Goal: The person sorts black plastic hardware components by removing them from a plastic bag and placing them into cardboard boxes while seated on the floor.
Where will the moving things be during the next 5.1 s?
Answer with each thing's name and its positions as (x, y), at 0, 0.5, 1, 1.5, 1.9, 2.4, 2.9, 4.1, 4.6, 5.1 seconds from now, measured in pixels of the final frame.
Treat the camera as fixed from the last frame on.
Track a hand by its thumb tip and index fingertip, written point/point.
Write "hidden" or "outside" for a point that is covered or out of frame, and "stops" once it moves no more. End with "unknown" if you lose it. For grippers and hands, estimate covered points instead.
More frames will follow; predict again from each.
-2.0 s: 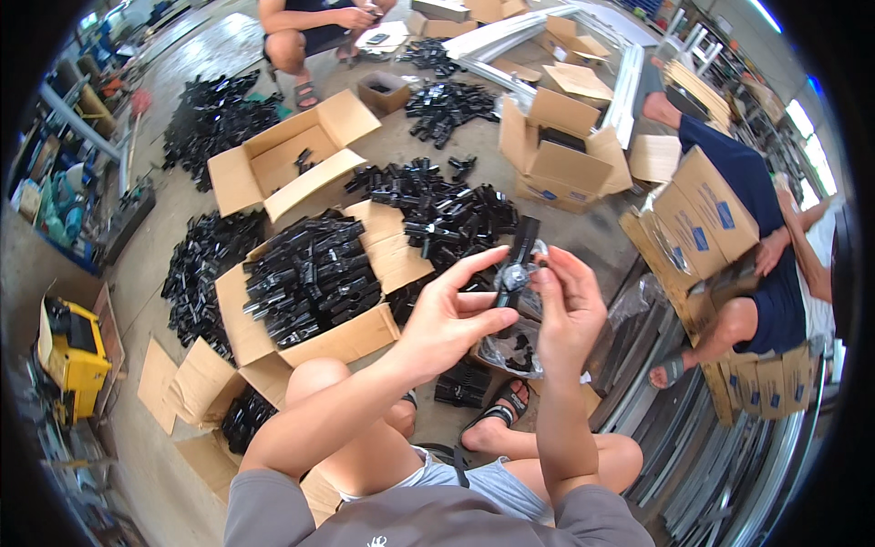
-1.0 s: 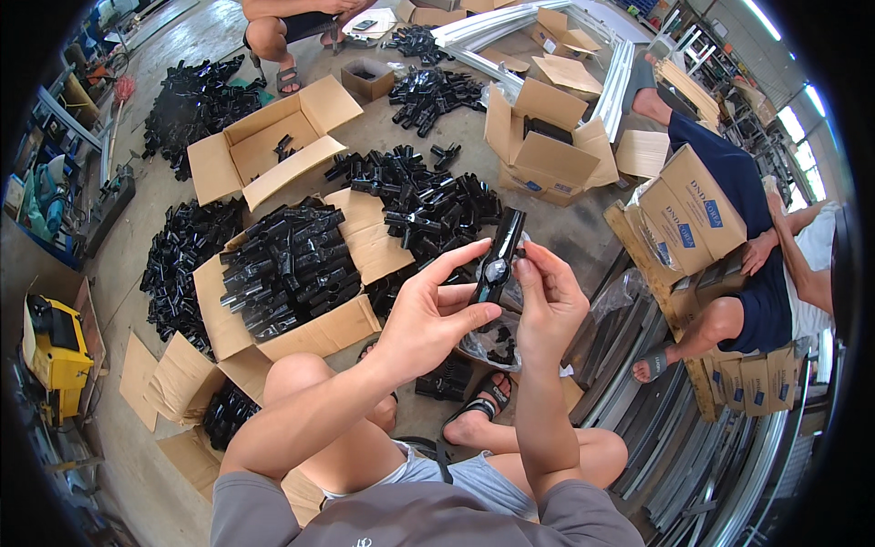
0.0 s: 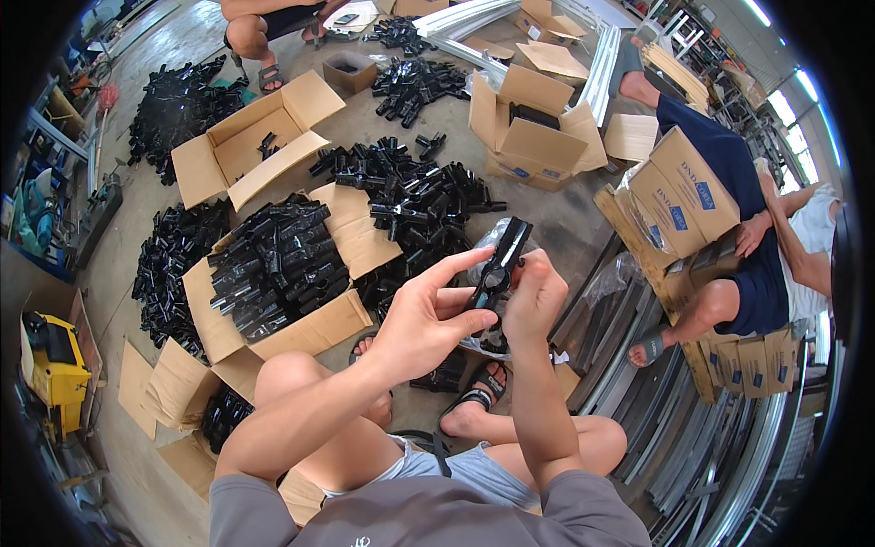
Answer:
black metal pipe joint: (500, 265) (497, 277) (480, 270) (423, 250) (453, 257) (449, 255) (463, 255) (499, 337) (485, 281) (482, 283)
left hand: (491, 318)/(489, 248) (483, 326)/(491, 260) (477, 282)/(448, 212) (441, 251)/(416, 197) (467, 286)/(459, 237) (463, 256)/(449, 221) (472, 271)/(470, 210) (489, 358)/(522, 302) (478, 309)/(491, 248) (480, 309)/(470, 275)
right hand: (530, 256)/(516, 269) (564, 244)/(530, 240) (531, 279)/(517, 273) (521, 279)/(518, 278) (523, 288)/(522, 286) (526, 282)/(525, 281) (503, 265)/(510, 253) (508, 329)/(517, 322) (491, 306)/(491, 286) (505, 275)/(492, 281)

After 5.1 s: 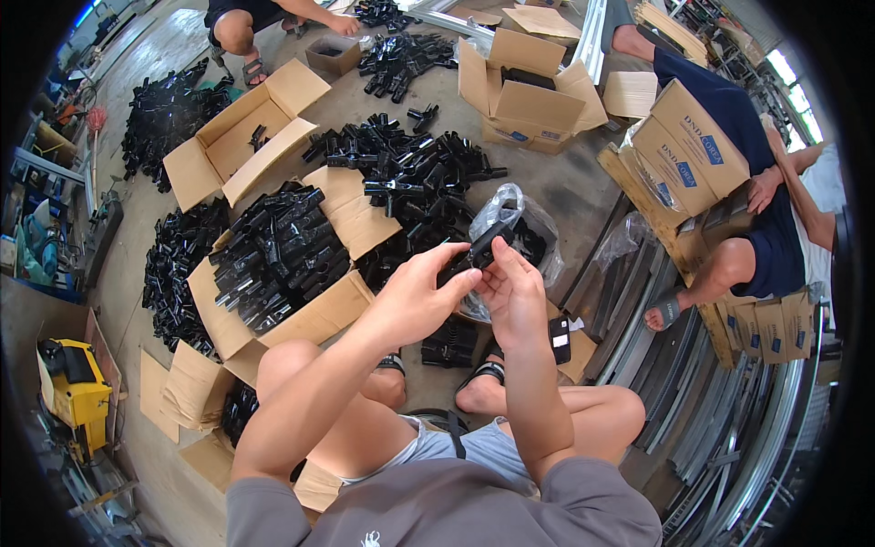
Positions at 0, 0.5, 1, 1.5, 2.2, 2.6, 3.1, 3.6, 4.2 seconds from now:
black metal pipe joint: (479, 252) (463, 244) (463, 234) (459, 226) (468, 225) (473, 227) (480, 233) (491, 232) (219, 403)
left hand: (477, 279)/(465, 245) (468, 253)/(467, 235) (464, 249)/(463, 229) (464, 249)/(459, 223) (454, 256)/(452, 209) (455, 259)/(459, 209) (456, 263)/(465, 212) (465, 264)/(469, 216) (224, 402)/(213, 389)
right hand: (502, 242)/(489, 249) (512, 267)/(510, 274) (498, 309)/(498, 305) (518, 256)/(505, 258) (476, 242)/(488, 232) (492, 233)/(478, 246) (488, 244)/(484, 245) (509, 238)/(486, 248) (492, 285)/(488, 299)

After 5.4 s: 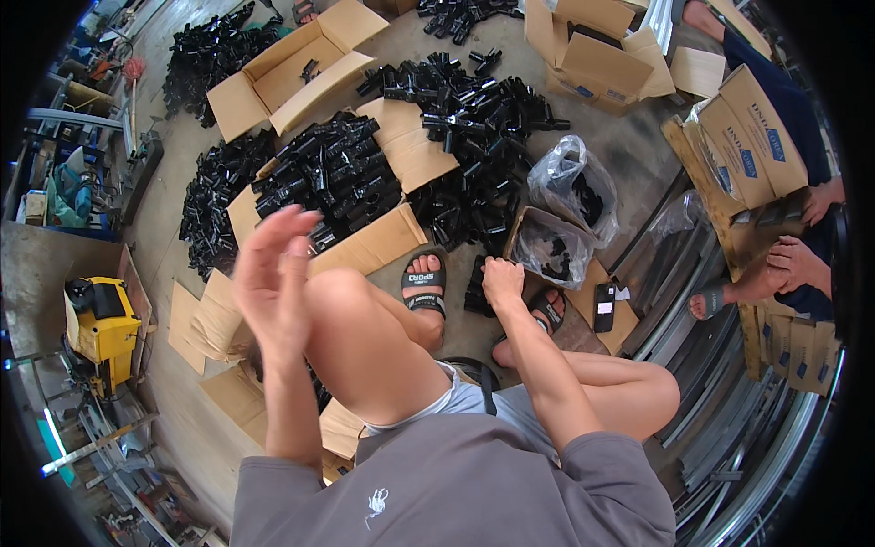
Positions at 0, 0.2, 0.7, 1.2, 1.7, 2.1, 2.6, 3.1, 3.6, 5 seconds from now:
black metal pipe joint: hidden hidden hidden (544, 186) (539, 183) (537, 182) (551, 196) (557, 205) (562, 203) (517, 215)
left hand: (303, 242)/(293, 213) (470, 279)/(481, 233) (541, 312)/(569, 282) (523, 225)/(517, 178) (545, 211)/(545, 205) (530, 222)/(517, 191) (549, 238)/(531, 207) (550, 250)/(536, 212) (545, 258)/(543, 231) (509, 244)/(502, 229)
right hand: (488, 267)/(491, 264) (486, 267)/(486, 262) (493, 277)/(492, 267) (552, 182)/(557, 180) (570, 173)/(550, 176) (582, 162)/(550, 155) (587, 178)/(561, 160) (585, 190)/(568, 174) (591, 186)/(573, 168) (577, 202)/(577, 205)

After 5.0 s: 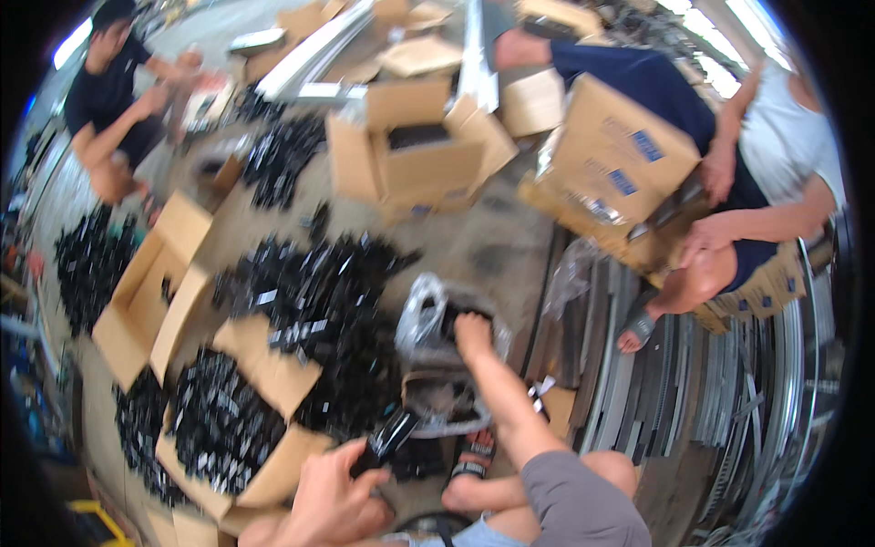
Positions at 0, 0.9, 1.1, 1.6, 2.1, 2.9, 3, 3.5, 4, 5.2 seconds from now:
black metal pipe joint: (383, 442) (411, 451) (409, 454) (402, 461) (403, 463) (381, 465) (377, 470) (382, 477) (382, 467) (352, 472)
left hand: (384, 477)/(374, 460) (383, 472)/(380, 464) (384, 474)/(379, 469) (378, 481)/(375, 473) (374, 485)/(376, 474) (384, 506)/(369, 451) (378, 511)/(364, 459) (383, 517)/(372, 465) (393, 512)/(366, 453) (363, 514)/(328, 439)
right hand: (467, 326)/(468, 327) (441, 447)/(435, 438) (433, 465)/(426, 459) (424, 468)/(420, 466) (429, 471)/(421, 469) (417, 447)/(400, 414) (413, 454)/(399, 425) (415, 463)/(400, 437) (401, 453)/(392, 421) (445, 399)/(445, 398)

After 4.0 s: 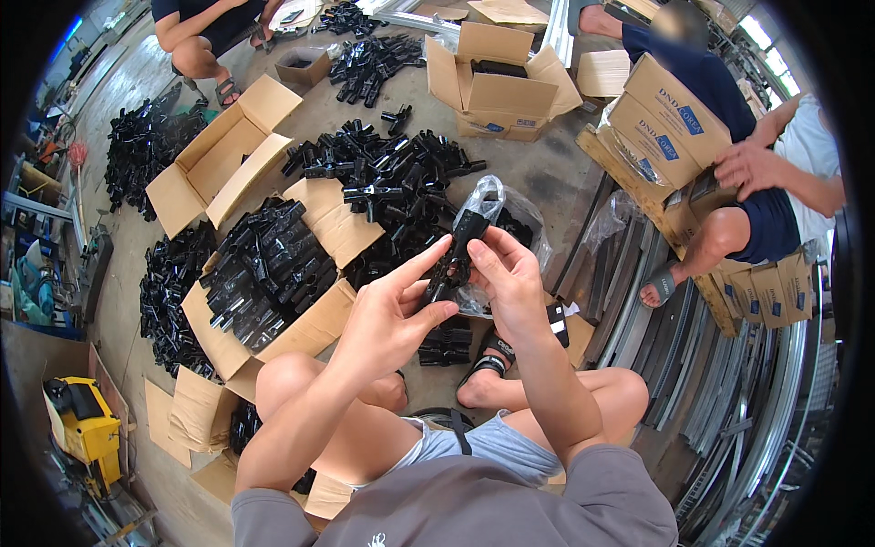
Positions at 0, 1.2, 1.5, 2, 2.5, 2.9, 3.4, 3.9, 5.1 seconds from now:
black metal pipe joint: (454, 260) (432, 250) (431, 249) (436, 249) (436, 249) (430, 252) (452, 259) (450, 245) (450, 245)
left hand: (454, 309)/(446, 239) (435, 288)/(415, 223) (429, 289)/(409, 227) (438, 291)/(420, 227) (437, 286)/(408, 225) (433, 289)/(407, 227) (450, 291)/(425, 225) (449, 300)/(421, 225) (449, 300)/(426, 227)
right hand: (475, 245)/(467, 226) (476, 298)/(476, 299) (476, 299)/(476, 299) (485, 285)/(486, 280) (466, 240)/(469, 224) (462, 245)/(466, 227) (477, 243)/(482, 227) (473, 244)/(472, 228) (472, 238)/(479, 234)

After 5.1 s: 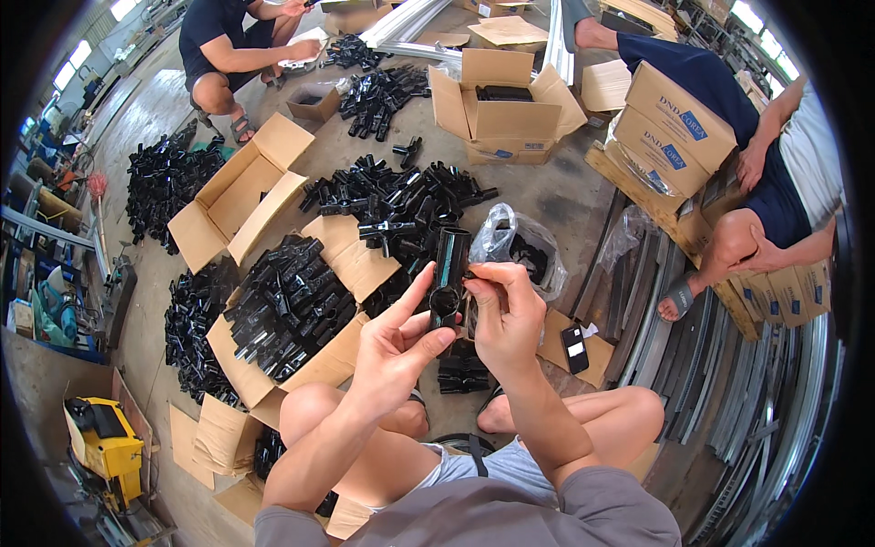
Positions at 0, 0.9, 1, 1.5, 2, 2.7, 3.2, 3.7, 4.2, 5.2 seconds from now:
black metal pipe joint: (448, 284) (439, 290) (448, 291) (445, 295) (455, 301) (457, 311) (453, 308) (443, 311) (445, 300) (439, 283)
left hand: (449, 337)/(425, 268) (446, 344)/(424, 275) (444, 347)/(424, 278) (447, 348)/(426, 277) (451, 344)/(431, 276) (443, 355)/(436, 279) (443, 353)/(437, 287) (434, 348)/(420, 317) (423, 325)/(418, 296) (420, 309)/(415, 282)
right hand: (469, 277)/(475, 272) (475, 279)/(477, 277) (475, 280)/(479, 278) (459, 284)/(465, 290) (520, 277)/(492, 313) (470, 306)/(492, 286) (467, 300)/(466, 265) (474, 302)/(458, 271) (536, 264)/(534, 262) (524, 243)/(528, 240)

